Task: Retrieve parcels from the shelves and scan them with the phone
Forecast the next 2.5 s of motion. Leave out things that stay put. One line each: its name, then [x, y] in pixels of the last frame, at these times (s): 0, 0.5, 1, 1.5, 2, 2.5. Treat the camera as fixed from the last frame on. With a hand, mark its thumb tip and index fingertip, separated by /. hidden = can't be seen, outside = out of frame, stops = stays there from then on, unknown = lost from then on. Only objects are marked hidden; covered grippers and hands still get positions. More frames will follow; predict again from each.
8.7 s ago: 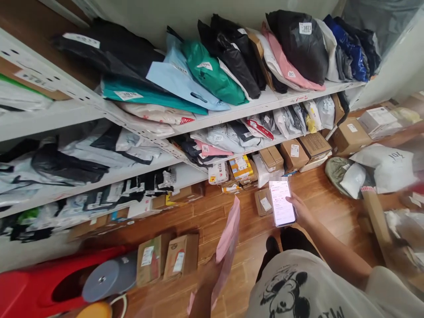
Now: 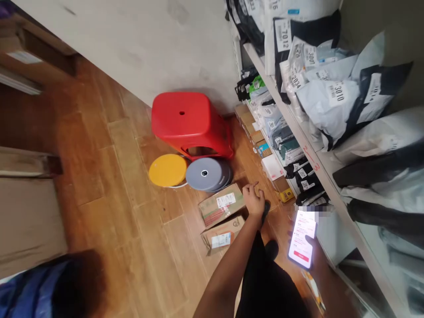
smartphone: [303, 238] [291, 215] [292, 196] [284, 149] [279, 138] [278, 186]
gray-blue mailer bag labeled 7013: hidden hidden [278, 119] [281, 124] [246, 111] [221, 175]
left hand: [258, 191]/[257, 183] [259, 170]/[258, 164] [272, 129]/[267, 117] [276, 131]/[278, 128] [243, 130]/[248, 137] [224, 194]/[228, 203]
right hand: [302, 235]/[298, 224] [290, 209]/[287, 206] [286, 191]/[291, 191] [281, 146]/[283, 146] [277, 135]/[280, 134] [273, 183]/[277, 183]

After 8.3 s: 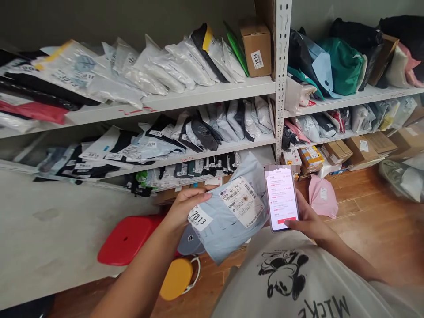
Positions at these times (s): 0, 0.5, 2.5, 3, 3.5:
smartphone: [282, 199] [282, 198] [382, 190] [381, 189] [386, 198]
gray-blue mailer bag labeled 7013: [230, 210] [233, 207] [337, 184] stops
right hand: [283, 226]/[283, 186] [283, 222]/[283, 187] [382, 194]/[381, 190] [383, 194]/[382, 187] [402, 200]/[386, 194]

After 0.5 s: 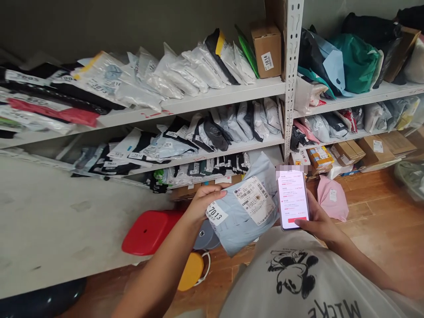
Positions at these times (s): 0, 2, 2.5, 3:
smartphone: [293, 199] [399, 194] [398, 193] [403, 203]
gray-blue mailer bag labeled 7013: [244, 206] [348, 186] stops
right hand: [293, 223]/[294, 188] [399, 198]/[397, 194] [401, 198]/[399, 191] [423, 205]/[404, 199]

